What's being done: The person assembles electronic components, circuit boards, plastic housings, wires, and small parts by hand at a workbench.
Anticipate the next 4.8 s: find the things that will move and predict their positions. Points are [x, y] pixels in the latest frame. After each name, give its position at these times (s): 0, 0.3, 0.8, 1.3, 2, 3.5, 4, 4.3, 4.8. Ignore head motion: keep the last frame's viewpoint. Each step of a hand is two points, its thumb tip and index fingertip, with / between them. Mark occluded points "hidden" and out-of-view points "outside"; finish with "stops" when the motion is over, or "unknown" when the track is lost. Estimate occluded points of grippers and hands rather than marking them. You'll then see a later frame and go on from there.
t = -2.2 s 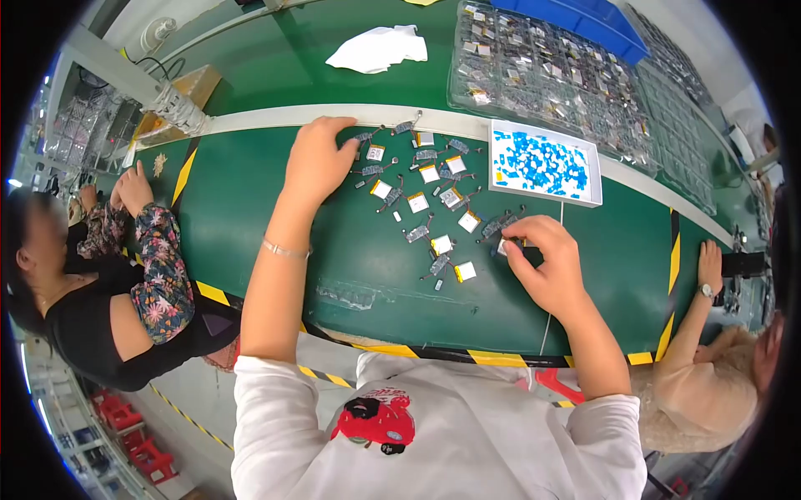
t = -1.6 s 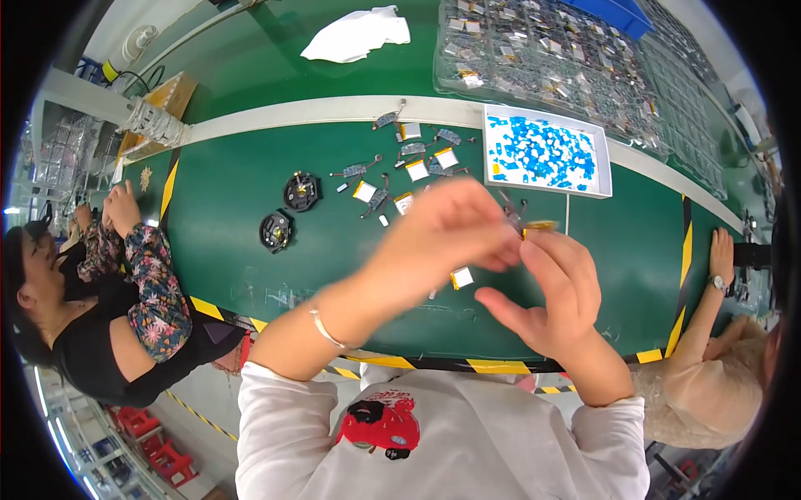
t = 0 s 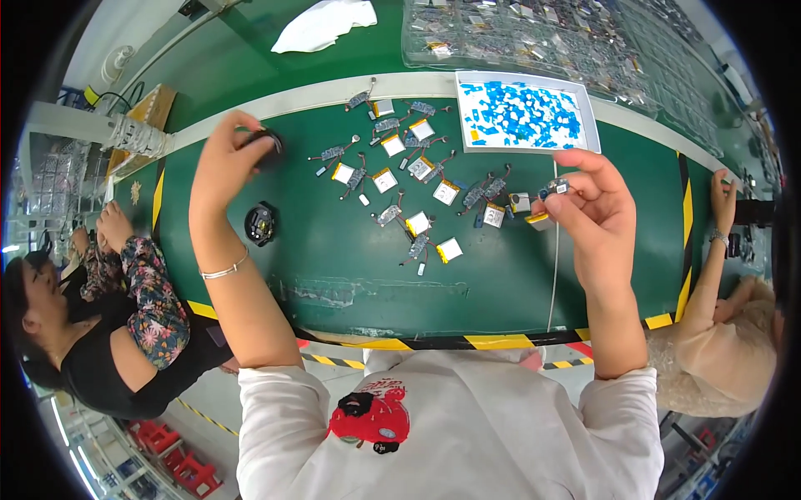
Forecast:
round black plastic housing: [262, 149] [463, 168] [491, 219] [483, 226] [486, 226] [484, 226] [491, 244] [505, 243] [496, 242]
small circuit board with wired battery: [554, 190] [559, 202] [538, 237] [530, 236] [535, 238] [524, 252] hidden hidden hidden
left hand: [268, 147]/[258, 132] [448, 158]/[458, 141] [481, 225]/[502, 190] [479, 235]/[501, 207] [484, 231]/[504, 206] [483, 229]/[508, 212] [440, 215]/[448, 194] [447, 195]/[458, 181] [442, 201]/[455, 188]
right hand: [552, 199]/[556, 167] [549, 215]/[558, 193] [525, 237]/[540, 227] [520, 238]/[533, 231] [531, 234]/[534, 228] [517, 244]/[522, 233] [468, 239]/[478, 218] [486, 223]/[494, 206] [473, 229]/[480, 215]

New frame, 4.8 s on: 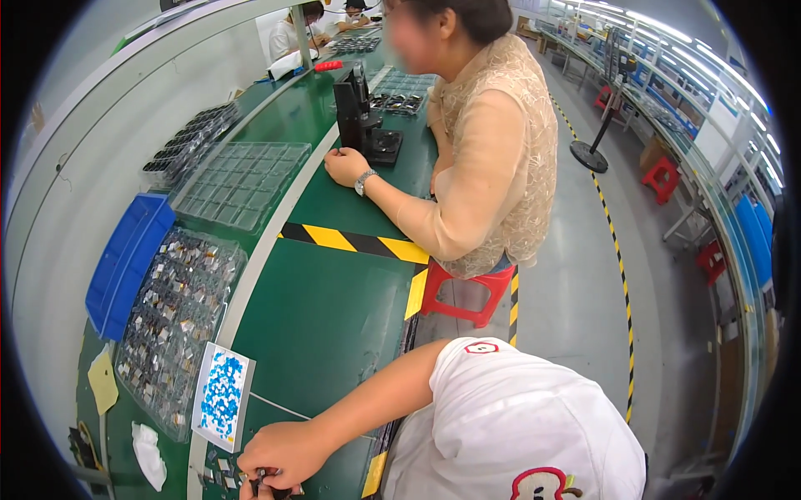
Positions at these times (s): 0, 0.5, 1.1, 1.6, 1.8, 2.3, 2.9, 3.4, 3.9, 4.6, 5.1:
round black plastic housing: [267, 486] [278, 487] [286, 483] [283, 484] [281, 484] [293, 490] [284, 484] [282, 488] stops
small circuit board with wired battery: hidden hidden [280, 464] [273, 457] [267, 461] [265, 472] [256, 479] [265, 479] [255, 480] stops
left hand: [263, 480]/[260, 467] [271, 482]/[263, 472] [278, 481]/[279, 466] [268, 487]/[273, 461] [267, 480]/[272, 461] [283, 473]/[290, 475] [273, 474]/[270, 468] [280, 476]/[274, 472] [268, 474]/[269, 473] [266, 477]/[268, 474] [257, 473]/[263, 468]
right hand: [272, 482]/[265, 474] [278, 480]/[270, 474] [287, 469]/[277, 467] [286, 465]/[273, 457] [274, 457]/[259, 449] [265, 456]/[258, 453] [277, 463]/[267, 467] [240, 380]/[236, 382] [237, 383]/[241, 382] [237, 375]/[245, 369] [277, 469]/[264, 468]

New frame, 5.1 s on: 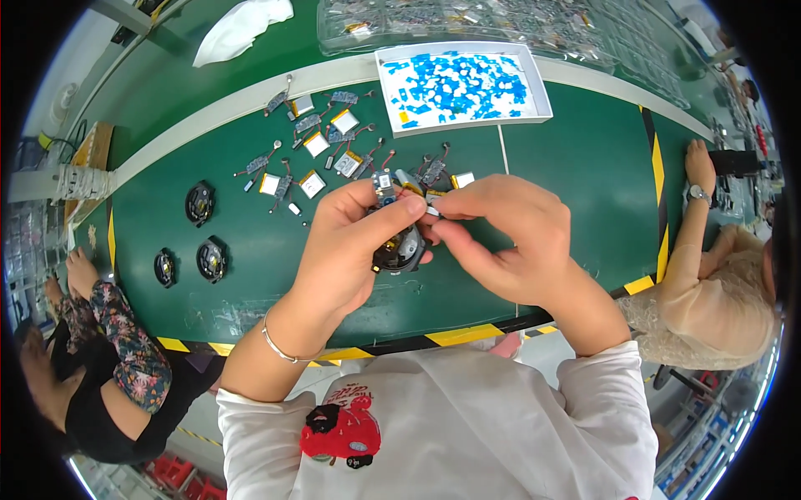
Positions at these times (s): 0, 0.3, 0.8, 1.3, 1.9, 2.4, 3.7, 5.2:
round black plastic housing: [397, 242] [419, 230] [428, 237] [428, 239] [429, 243] [410, 236] [607, 157] hidden
round black plastic housing: [200, 203] [200, 203] [200, 203] [200, 203] [200, 203] [200, 203] hidden [255, 147]
small circuit board with wired battery: [384, 187] [422, 180] [447, 189] [445, 185] [454, 187] [423, 174] [626, 153] hidden
small circuit board with wired battery: [257, 164] [257, 164] [257, 164] [257, 164] [257, 164] [257, 164] [257, 164] [507, 191]
left hand: [411, 196]/[418, 197] [416, 230]/[434, 183] [429, 241]/[445, 196] [430, 244]/[444, 193] [433, 256]/[446, 200] [413, 230]/[432, 189] [244, 160]/[238, 134] [259, 159]/[243, 144]
right hand: [445, 227]/[447, 212] [473, 206]/[475, 194] [461, 225]/[459, 216] [460, 226]/[458, 217] [463, 229]/[455, 220] [451, 238]/[437, 218] [628, 157]/[626, 152] [500, 208]/[502, 171]

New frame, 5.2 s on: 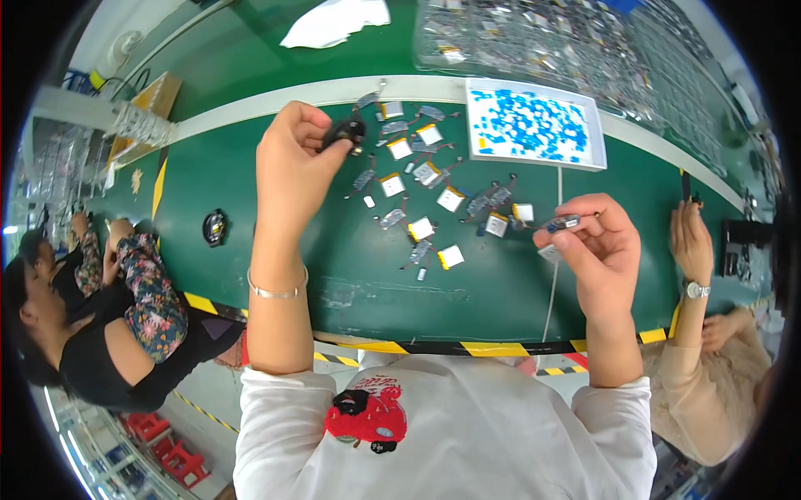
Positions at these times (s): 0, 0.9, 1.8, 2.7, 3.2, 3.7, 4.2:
round black plastic housing: [344, 135] [480, 241] [485, 239] [483, 248] [486, 244] [487, 259] [478, 251]
small circuit board with wired battery: [561, 224] [526, 249] [525, 228] [512, 232] [479, 211] [460, 228] [449, 212]
left hand: [340, 147]/[328, 129] [485, 244]/[502, 215] [483, 231]/[501, 220] [481, 238]/[493, 231] [493, 227]/[500, 232] [487, 246]/[493, 237] [482, 227]/[483, 226]
right hand: [555, 237]/[562, 205] [524, 256]/[533, 244] [519, 243]/[531, 229] [535, 237]/[533, 226] [523, 242]/[523, 233] [530, 218]/[532, 212] [603, 149]/[596, 140]

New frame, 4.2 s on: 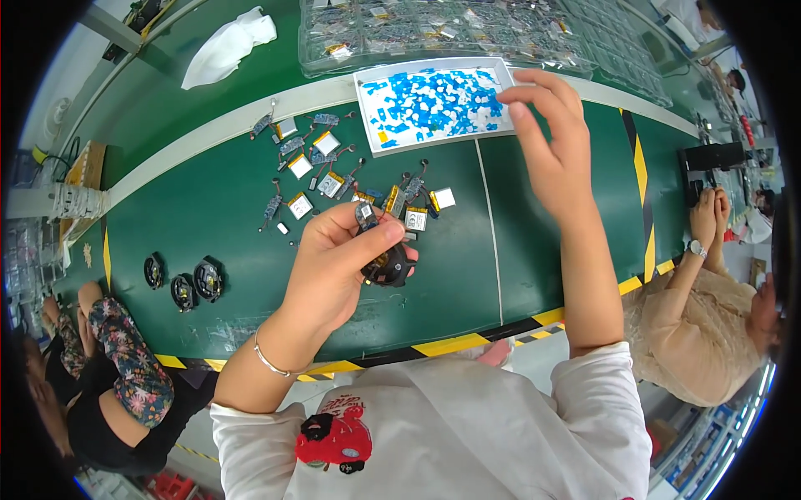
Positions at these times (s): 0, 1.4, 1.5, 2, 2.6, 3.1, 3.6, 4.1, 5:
round black plastic housing: [384, 259] [414, 246] [415, 244] [400, 247] [622, 196] stops
round black plastic housing: [209, 279] [209, 279] [209, 279] [209, 279] [209, 279] [209, 279] [209, 279] [228, 268] [391, 205]
small circuit board with wired battery: [367, 217] [433, 207] [432, 204] [411, 231] hidden hidden hidden hidden hidden
small circuit board with wired battery: [273, 206] [273, 206] [273, 206] [273, 206] [277, 199] [288, 185] [437, 261] [454, 239] [459, 221]
left hand: [394, 228]/[397, 225] [404, 251]/[417, 201] [404, 250]/[413, 198] [403, 240]/[413, 222] [275, 206]/[261, 199] [285, 197]/[275, 197] [368, 312]/[359, 290] [244, 283]/[217, 269] [398, 197]/[395, 189]
right hand: [518, 110]/[509, 102] [432, 227]/[432, 221] [431, 227]/[429, 220] [434, 240]/[427, 204] [612, 160]/[617, 147] [436, 228]/[421, 203] [438, 259]/[424, 251] [446, 244]/[441, 233] [442, 230]/[453, 214]

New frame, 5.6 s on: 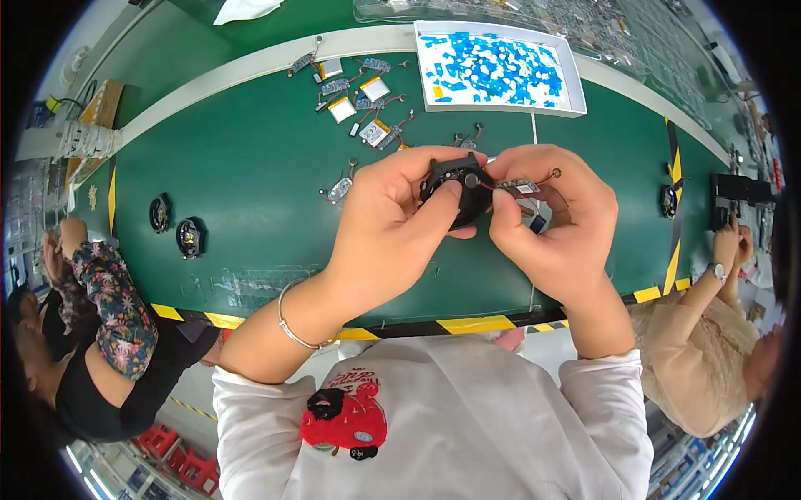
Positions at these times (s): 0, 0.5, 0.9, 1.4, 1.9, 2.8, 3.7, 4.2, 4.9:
round black plastic housing: [456, 191] [457, 197] [456, 199] [435, 196] [449, 211] [443, 208] [432, 209] [419, 204] [425, 210]
small circuit board with wired battery: [518, 187] [512, 194] [512, 203] [503, 196] [514, 175] [495, 186] [432, 159] [420, 154] [421, 153]
left hand: [456, 184]/[477, 156] [460, 189]/[481, 163] [460, 192]/[484, 169] [455, 182]/[469, 179] [452, 201]/[470, 180] [441, 194]/[443, 194] [451, 183]/[457, 170] [446, 177]/[444, 175] [450, 168]/[456, 172]
right hand: [500, 198]/[508, 176] [496, 199]/[510, 181] [502, 206]/[513, 193] [490, 205]/[497, 195] [493, 198]/[498, 181] [484, 207]/[486, 186] [481, 202]/[486, 190] [524, 74]/[524, 72] [479, 199]/[481, 185]

